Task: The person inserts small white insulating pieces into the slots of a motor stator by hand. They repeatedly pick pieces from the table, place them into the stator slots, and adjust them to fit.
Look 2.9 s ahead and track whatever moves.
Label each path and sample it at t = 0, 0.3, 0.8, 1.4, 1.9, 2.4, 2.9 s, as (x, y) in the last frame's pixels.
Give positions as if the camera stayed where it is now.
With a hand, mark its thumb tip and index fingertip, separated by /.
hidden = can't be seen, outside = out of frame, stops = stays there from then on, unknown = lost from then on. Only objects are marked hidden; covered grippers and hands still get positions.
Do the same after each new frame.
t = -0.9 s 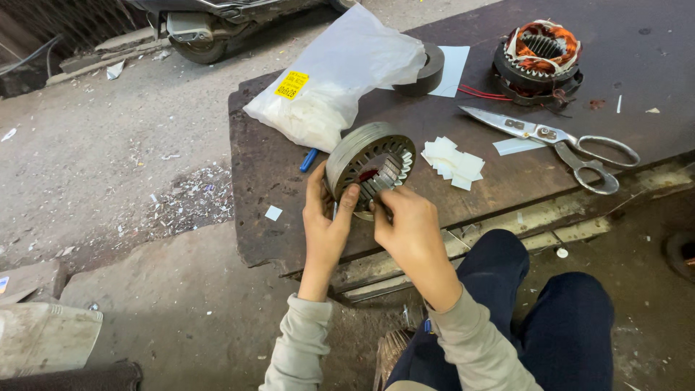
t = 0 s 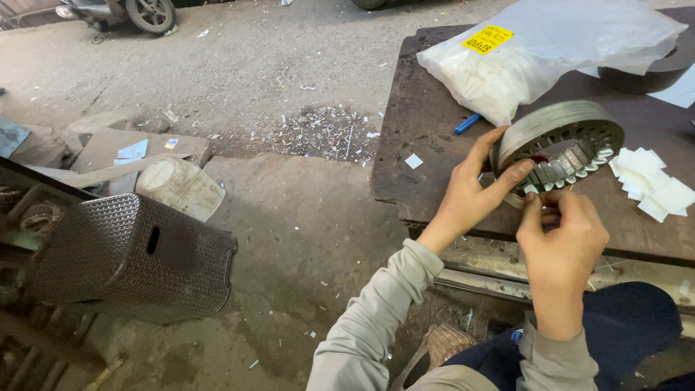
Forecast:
gray slotted metal stator core: (557, 150) (560, 147) (557, 152) (559, 155) (560, 151) (553, 154) (528, 155)
small white insulating piece: (531, 189) (535, 187) (534, 197) (531, 196) (530, 192) (523, 192) (508, 188)
left hand: (527, 169)/(508, 127) (532, 178)/(505, 128) (530, 189)/(502, 125) (533, 208)/(498, 125) (531, 200)/(498, 124) (527, 197)/(493, 126) (511, 195)/(474, 126)
right hand: (533, 197)/(540, 203) (531, 201)/(544, 203) (539, 210)/(555, 208) (544, 210)/(559, 211) (538, 204)/(557, 210) (531, 197)/(554, 207) (515, 194)/(539, 195)

